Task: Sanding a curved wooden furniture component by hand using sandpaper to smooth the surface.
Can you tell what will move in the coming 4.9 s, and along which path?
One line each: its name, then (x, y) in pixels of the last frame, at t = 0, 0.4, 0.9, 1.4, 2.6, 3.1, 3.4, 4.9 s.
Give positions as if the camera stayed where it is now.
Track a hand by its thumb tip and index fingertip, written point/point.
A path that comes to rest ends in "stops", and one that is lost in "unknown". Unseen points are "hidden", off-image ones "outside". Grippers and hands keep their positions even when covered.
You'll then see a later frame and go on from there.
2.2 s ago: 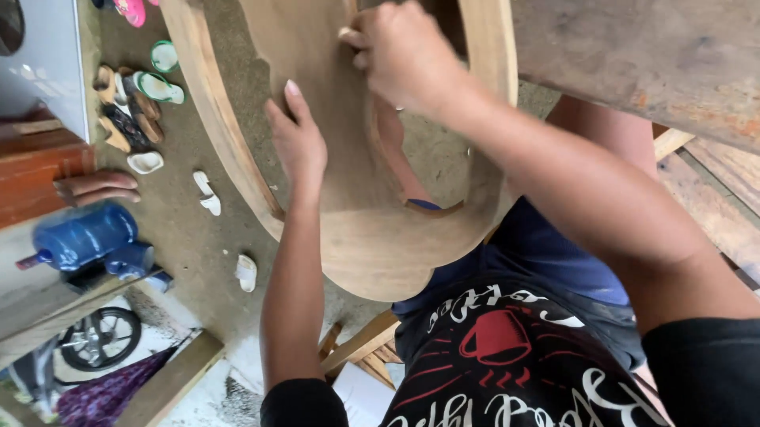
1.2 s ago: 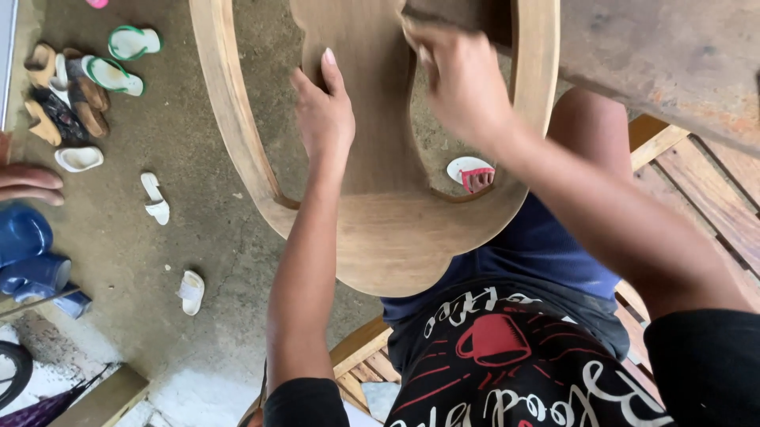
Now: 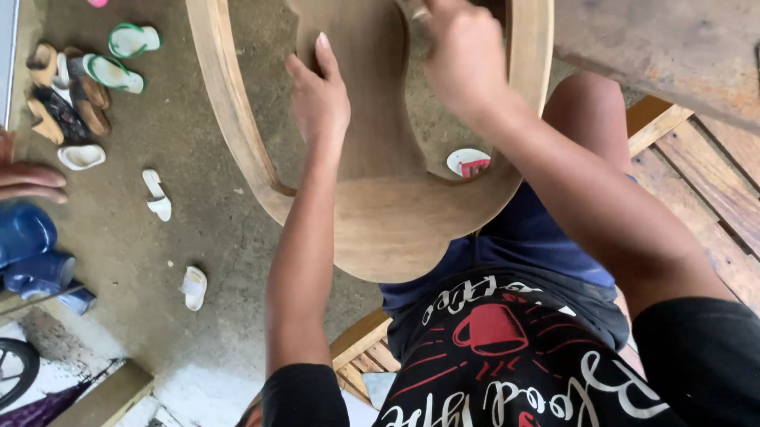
unfinished wooden chair with curved backrest: (365, 65) (360, 58) (362, 63) (357, 68) (345, 85) (334, 85) (317, 119) (353, 56)
folded brown sandpaper: (413, 11) (387, 110) (370, 87) (372, 65) (348, 10) (348, 117) (316, 58) (338, 134)
left hand: (320, 41)/(308, 60) (321, 40)/(314, 61) (313, 42)/(318, 58) (331, 79)/(312, 65) (277, 198)/(270, 182) (318, 215)/(313, 195) (302, 231)/(309, 204) (313, 223)/(317, 202)
right hand: (435, 56)/(407, 2) (409, 85)/(376, 58) (387, 113)/(364, 82) (381, 75)/(364, 60) (380, 62)/(363, 28) (366, 128)/(337, 126) (349, 83)/(321, 76) (356, 152)/(320, 126)

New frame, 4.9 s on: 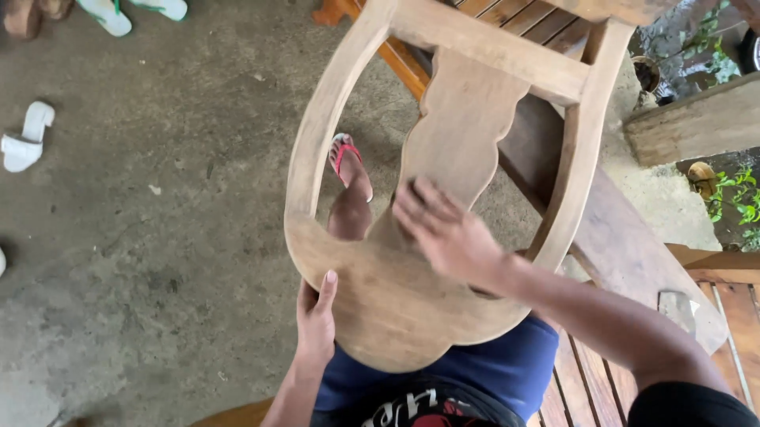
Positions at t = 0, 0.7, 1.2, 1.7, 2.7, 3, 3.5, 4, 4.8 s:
unfinished wooden chair with curved backrest: (449, 166) (440, 165) (437, 167) (435, 164) (440, 162) (442, 164) (435, 172) (431, 169) (444, 163)
folded brown sandpaper: (407, 211) (434, 112) (434, 128) (431, 106) (459, 72) (459, 75) (437, 142) (452, 151) (496, 81)
right hand: (411, 232)/(399, 197) (456, 130)/(427, 120) (458, 134)/(434, 118) (469, 115)/(429, 81) (484, 109)/(457, 79) (486, 118)/(455, 77) (461, 145)/(438, 114) (472, 161)/(459, 137) (514, 120)/(490, 101)

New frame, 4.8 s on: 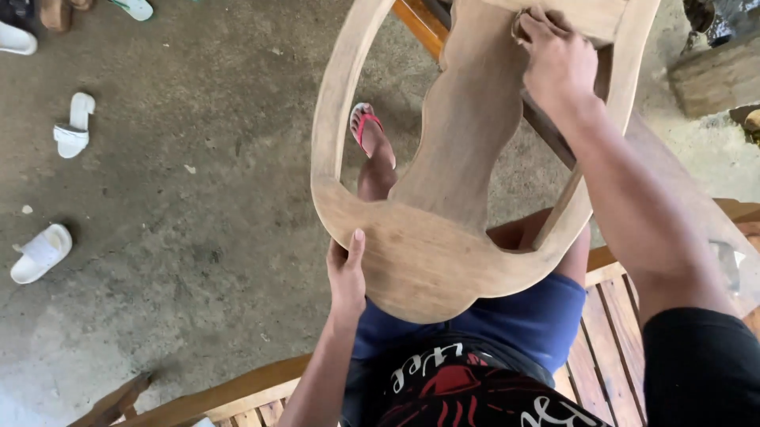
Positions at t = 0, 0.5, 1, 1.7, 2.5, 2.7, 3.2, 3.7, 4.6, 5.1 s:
unfinished wooden chair with curved backrest: (471, 119) (468, 119) (467, 115) (472, 116) (470, 119) (470, 119) (469, 122) (470, 125) (457, 131) (451, 132)
folded brown sandpaper: (526, 26) (492, 86) (475, 87) (534, 71) (475, 198) (501, 136) (482, 182) (478, 223) (476, 172) (434, 190)
right hand: (546, 68)/(520, 49) (519, 83)/(494, 65) (503, 95)/(483, 75) (559, 84)/(536, 59) (495, 209)/(468, 181) (519, 171)/(493, 147) (504, 198)/(481, 175) (491, 217)/(470, 206) (490, 198)/(468, 176) (441, 197)/(432, 170)

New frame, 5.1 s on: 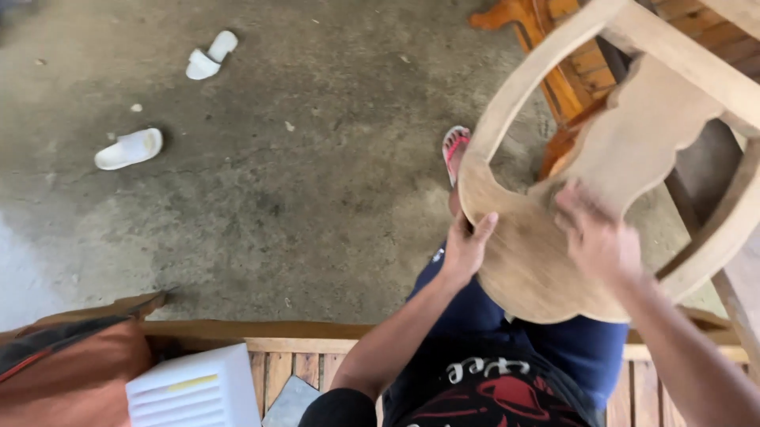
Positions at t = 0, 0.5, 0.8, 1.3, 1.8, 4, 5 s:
unfinished wooden chair with curved backrest: (617, 154) (620, 149) (634, 147) (613, 153) (672, 159) (640, 149) (640, 147)
folded brown sandpaper: (564, 204) (549, 190) (550, 197) (681, 125) (634, 247) hidden hidden
left hand: (494, 214)/(487, 201) (496, 206)/(478, 188) (500, 211)/(466, 181) (501, 134)/(470, 104) (609, 222)/(604, 185) unknown
right hand: (568, 212)/(569, 186) (565, 198)/(556, 169) (584, 199)/(561, 168) (674, 139)/(663, 123) (644, 238)/(644, 230) (648, 242)/(643, 246) (649, 241)/(646, 250)

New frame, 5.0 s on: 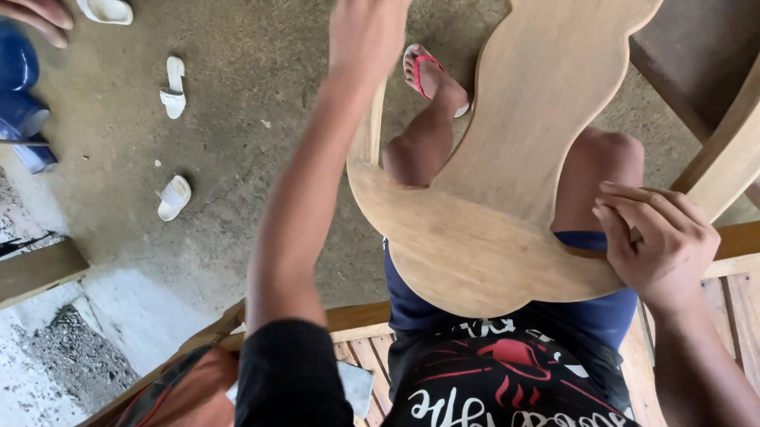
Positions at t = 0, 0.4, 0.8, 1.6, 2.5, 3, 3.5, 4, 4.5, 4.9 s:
unfinished wooden chair with curved backrest: (546, 77) (546, 82) (513, 107) (469, 111) (459, 118) (460, 112) (454, 107) (470, 109) (499, 86) (505, 92)
folded brown sandpaper: hidden hidden (422, 197) (370, 133) (375, 157) (375, 161) (362, 171) (350, 180) (341, 203) (351, 169)
right hand: (607, 196)/(605, 208) (606, 191)/(603, 205) (471, 236)/(472, 193) (403, 116)/(358, 140) (412, 100)/(364, 114) (391, 140)/(360, 127) (405, 49)/(371, 40) (390, 159)/(336, 172) (378, 183)/(336, 213) (369, 178)/(344, 179)

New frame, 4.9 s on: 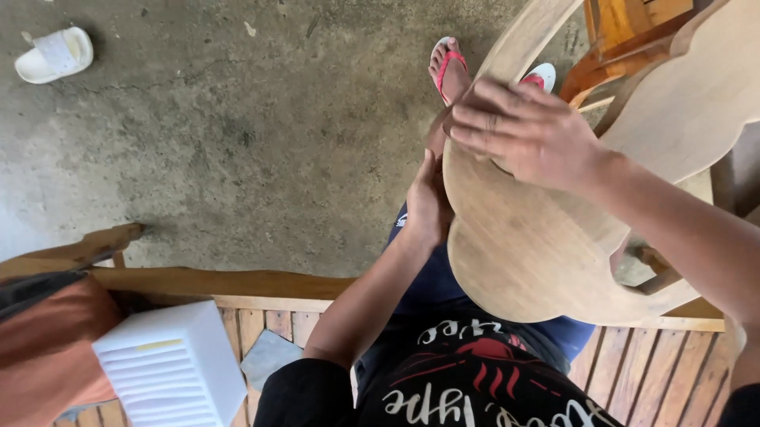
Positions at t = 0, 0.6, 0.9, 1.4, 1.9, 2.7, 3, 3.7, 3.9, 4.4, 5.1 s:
unfinished wooden chair with curved backrest: (671, 119) (674, 123) (664, 124) (669, 129) (679, 134) (655, 144) (631, 149) (633, 158) (643, 151) (626, 161) (649, 180)
folded brown sandpaper: (463, 122) (500, 82) (451, 151) (492, 221) (487, 160) (438, 179) hidden hidden hidden (458, 145) (467, 221)
left hand: (430, 149)/(467, 142) (444, 151)/(465, 120) (442, 152)/(473, 145) (442, 163)/(468, 134) (448, 164)/(458, 137) (461, 204)/(490, 210) (449, 223)/(461, 233) (449, 226)/(458, 241) (447, 225)/(458, 238) (444, 224)/(466, 228) (409, 223)/(429, 213)
right hand: (475, 142)/(451, 130) (510, 124)/(470, 109) (482, 180)/(449, 154) (526, 210)/(484, 197) (547, 171)/(496, 171) (478, 196)/(435, 181) (474, 166)/(438, 174) (493, 169)/(445, 189) (506, 129)/(440, 138) (487, 133)/(437, 146) (480, 228)/(453, 228)

